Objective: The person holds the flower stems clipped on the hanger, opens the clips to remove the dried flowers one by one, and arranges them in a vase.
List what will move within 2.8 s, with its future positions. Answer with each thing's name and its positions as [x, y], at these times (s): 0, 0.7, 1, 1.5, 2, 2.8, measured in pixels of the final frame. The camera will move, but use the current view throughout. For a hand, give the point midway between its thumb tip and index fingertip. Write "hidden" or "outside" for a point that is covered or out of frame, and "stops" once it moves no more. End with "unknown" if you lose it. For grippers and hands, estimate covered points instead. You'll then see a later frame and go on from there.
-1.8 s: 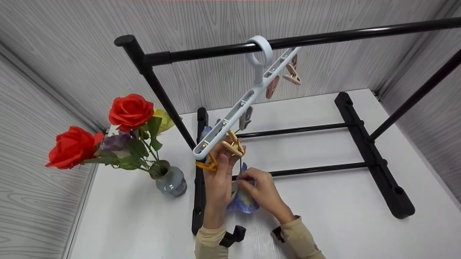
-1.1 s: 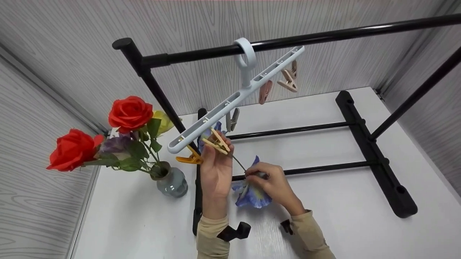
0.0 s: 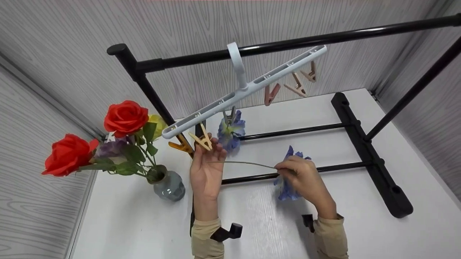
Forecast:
blue artificial iris: [289, 180] [308, 158] [309, 156] [297, 150] [283, 146] [222, 130]
pale yellow clothespin: [203, 140] [190, 129] stops
left hand: [200, 138] [237, 159] [256, 167] [255, 167] [254, 164] [221, 156]
right hand: [274, 166] [279, 163] [279, 162] [274, 158] [285, 146] [294, 143]

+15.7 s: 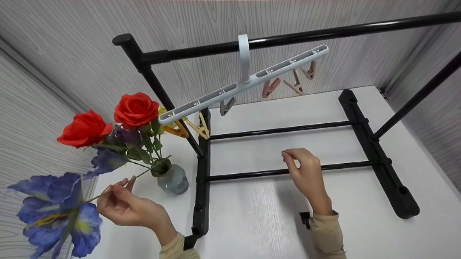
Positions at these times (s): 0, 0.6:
blue artificial iris: [59, 213] [63, 198]

